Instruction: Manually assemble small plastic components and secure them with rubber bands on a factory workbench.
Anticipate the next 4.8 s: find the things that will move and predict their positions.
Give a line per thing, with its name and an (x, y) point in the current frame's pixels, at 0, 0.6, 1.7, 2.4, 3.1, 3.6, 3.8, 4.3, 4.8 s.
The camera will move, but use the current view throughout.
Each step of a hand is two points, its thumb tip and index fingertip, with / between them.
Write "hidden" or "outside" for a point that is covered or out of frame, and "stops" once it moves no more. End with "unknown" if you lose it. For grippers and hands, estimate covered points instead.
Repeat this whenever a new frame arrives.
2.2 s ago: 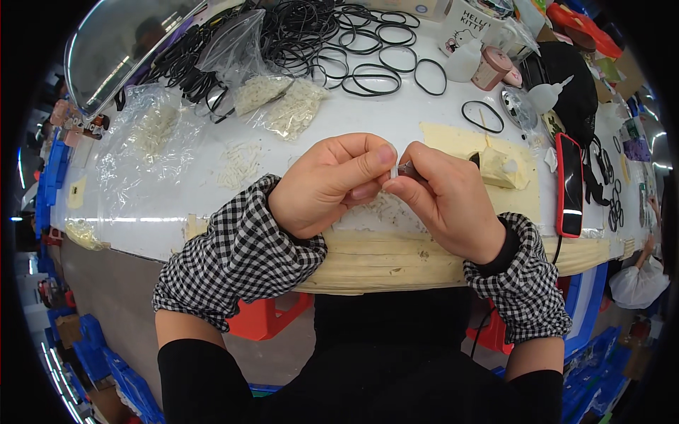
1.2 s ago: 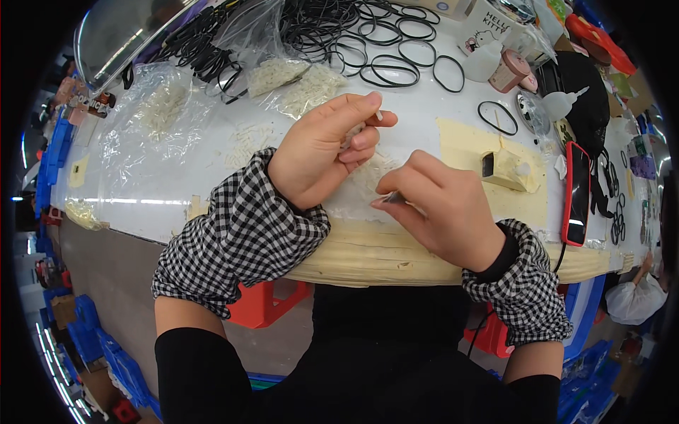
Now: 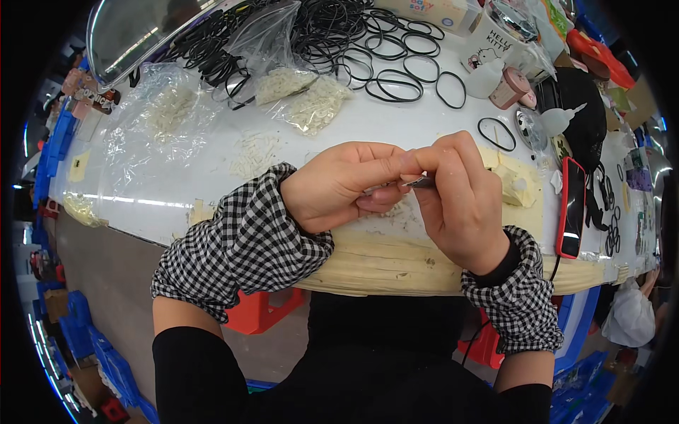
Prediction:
slim metal craft knife: (422, 181) (445, 168) (423, 169) (423, 169) (425, 169) (403, 200) (439, 163) (439, 165) (428, 171)
handful of small white plastic parts: (373, 189) hidden hidden hidden (371, 174) (352, 154) hidden hidden hidden
left hand: (411, 155)/(416, 181) (399, 140)/(401, 163) (399, 146)/(404, 169) (399, 148)/(410, 167) (391, 134)/(400, 158) (369, 119)/(378, 129) (396, 140)/(401, 154) (402, 148)/(409, 173) (404, 150)/(410, 174)
right hand: (422, 174)/(417, 161) (416, 169)/(428, 161) (401, 177)/(427, 172) (401, 179)/(426, 175) (404, 180)/(425, 174) (403, 212)/(412, 199) (418, 174)/(430, 168) (406, 183)/(432, 171) (406, 180)/(431, 177)

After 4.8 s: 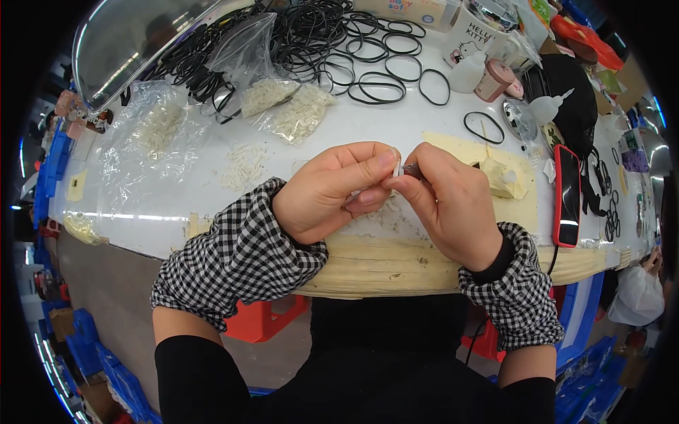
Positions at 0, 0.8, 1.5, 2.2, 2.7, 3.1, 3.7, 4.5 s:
slim metal craft knife: (413, 171) (413, 174) (407, 186) (428, 165) (414, 173) (412, 178) stops
left hand: (386, 152)/(395, 175) (387, 155)/(397, 176) (343, 128)/(354, 135) (389, 153)/(397, 169) (388, 157)/(397, 178) (390, 160)/(398, 179) stops
right hand: (391, 182)/(417, 176) (389, 184)/(417, 179) (397, 202)/(412, 193) (403, 168)/(416, 168) (390, 189)/(416, 182) (391, 193)/(413, 187) (391, 193)/(416, 190) (391, 195)/(418, 193)

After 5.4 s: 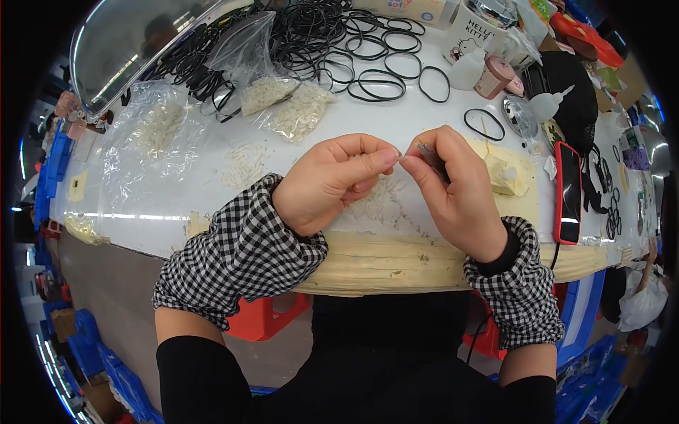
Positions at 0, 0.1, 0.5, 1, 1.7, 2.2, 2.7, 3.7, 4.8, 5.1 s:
slim metal craft knife: (433, 160) (435, 162) (422, 169) (420, 176) (424, 174) (412, 178) (421, 171) (416, 168) (415, 172) (410, 170)
left hand: (390, 149)/(393, 164) (390, 151)/(397, 164) (389, 152)/(398, 172) (390, 158)/(400, 176) (385, 149)/(387, 176) (355, 128)/(365, 142) (391, 151)/(395, 182) (386, 149)/(393, 161) (383, 146)/(394, 162) (388, 148)/(398, 166)
right hand: (406, 166)/(419, 157) (403, 166)/(419, 159) (391, 184)/(421, 176) (392, 190)/(416, 185) (397, 187)/(423, 184) (407, 187)/(416, 176) (406, 177)/(415, 160) (391, 180)/(418, 177) (393, 184)/(409, 181) (393, 182)/(410, 180)

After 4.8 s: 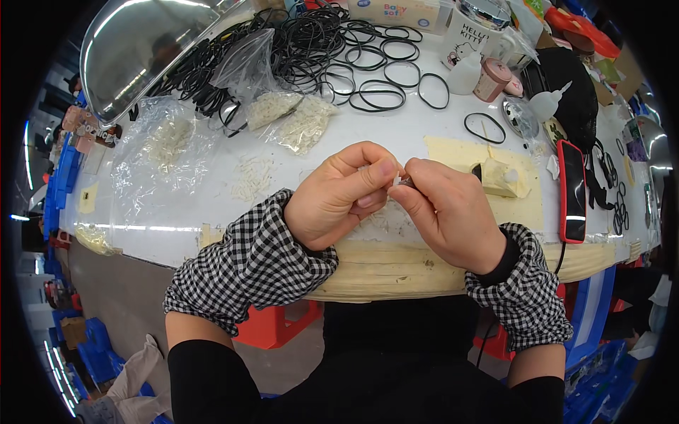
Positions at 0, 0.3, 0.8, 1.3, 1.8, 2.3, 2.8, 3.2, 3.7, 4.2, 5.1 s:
slim metal craft knife: (407, 181) (403, 179) (416, 217) (433, 252) stops
open clear zip bag of white plastic parts: (261, 92) (261, 92) (261, 92) (276, 80) (262, 97) (255, 120) (252, 120) (241, 117) (249, 114) (243, 134) (243, 134)
handful of small white plastic parts: hidden hidden (343, 163) (264, 135) (265, 130) (244, 110) hidden hidden hidden hidden hidden
small pile of white plastic pins: (255, 178) (255, 178) (255, 178) (255, 178) (255, 178) (255, 178) (255, 178) (255, 178) (250, 184) (246, 190) (225, 182)
left hand: (381, 156)/(393, 171) (387, 158)/(397, 175) (343, 129)/(356, 140) (253, 109)/(264, 105) (246, 113)/(255, 101) (204, 84)/(248, 102) (202, 65)/(244, 92) (223, 193)/(203, 165) (278, 188)/(265, 151) (261, 198)/(238, 165) (251, 160)/(242, 168)
right hand: (393, 192)/(409, 188) (393, 190)/(410, 188) (421, 220)/(436, 210) (277, 37)/(306, 29) (267, 75)/(278, 76) (249, 99)/(258, 101) (254, 91)/(266, 96) (256, 90)/(268, 96) (260, 86)/(276, 91) (331, 129)/(362, 112) (282, 85)/(308, 85)

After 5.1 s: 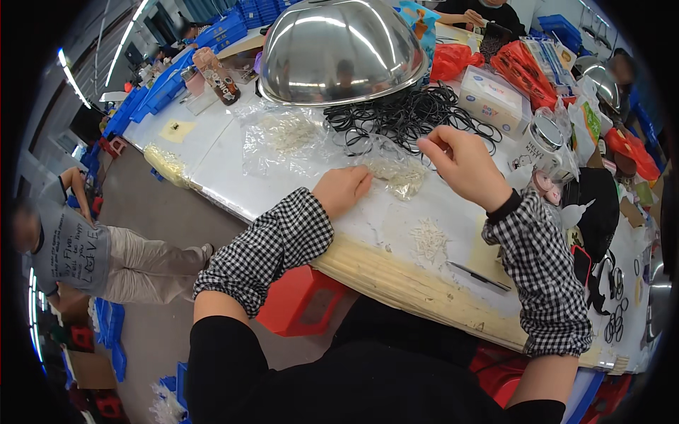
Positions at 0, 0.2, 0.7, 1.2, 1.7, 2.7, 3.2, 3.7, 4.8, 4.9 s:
open clear zip bag of white plastic parts: (384, 161) (377, 160) (368, 161) (361, 161) (361, 163) (372, 158) (385, 158) (388, 162) (383, 157) (383, 157)
small pile of white plastic pins: (344, 184) (341, 181) (332, 178) (338, 164) (344, 150) hidden hidden hidden hidden hidden
left hand: (371, 177)/(360, 180) (348, 149)/(347, 163) (336, 150)/(337, 152) (329, 147)/(343, 147) (322, 124)/(357, 143) (328, 194)/(319, 178) (382, 208)/(384, 181) (349, 216)/(359, 206) (328, 220)/(347, 207) (331, 217)/(348, 205)
right hand: (421, 146)/(434, 150) (388, 151)/(400, 155) (370, 148)/(375, 150) (363, 149)/(366, 149) (359, 140)/(359, 140) (382, 132)/(382, 135) (384, 133)/(385, 137) (395, 138)/(395, 139) (504, 287)/(506, 276) (505, 286)/(507, 277)

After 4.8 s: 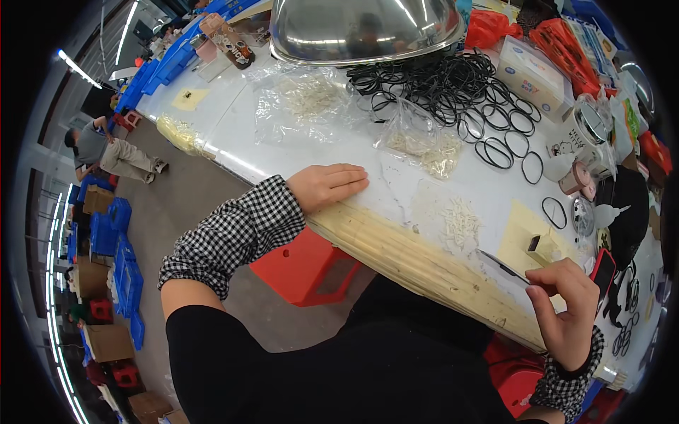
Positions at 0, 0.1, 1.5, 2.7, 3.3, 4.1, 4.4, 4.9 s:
few tiny white plastic parts: hidden hidden (333, 169) (347, 172) (356, 184) (377, 148) hidden hidden
left hand: (343, 192)/(364, 178) (346, 189)/(366, 176) (321, 150)/(339, 146) (331, 155)/(350, 148) (338, 162)/(359, 158) (374, 125)/(394, 126) (315, 122)/(328, 118) (352, 148)/(354, 140)
right hand: (533, 288)/(537, 276) (534, 287)/(537, 277) (376, 157)/(373, 155) (360, 149)/(356, 146) (373, 173)/(370, 166) (408, 112)/(410, 110) (418, 96)/(419, 93) (427, 98)/(426, 96)

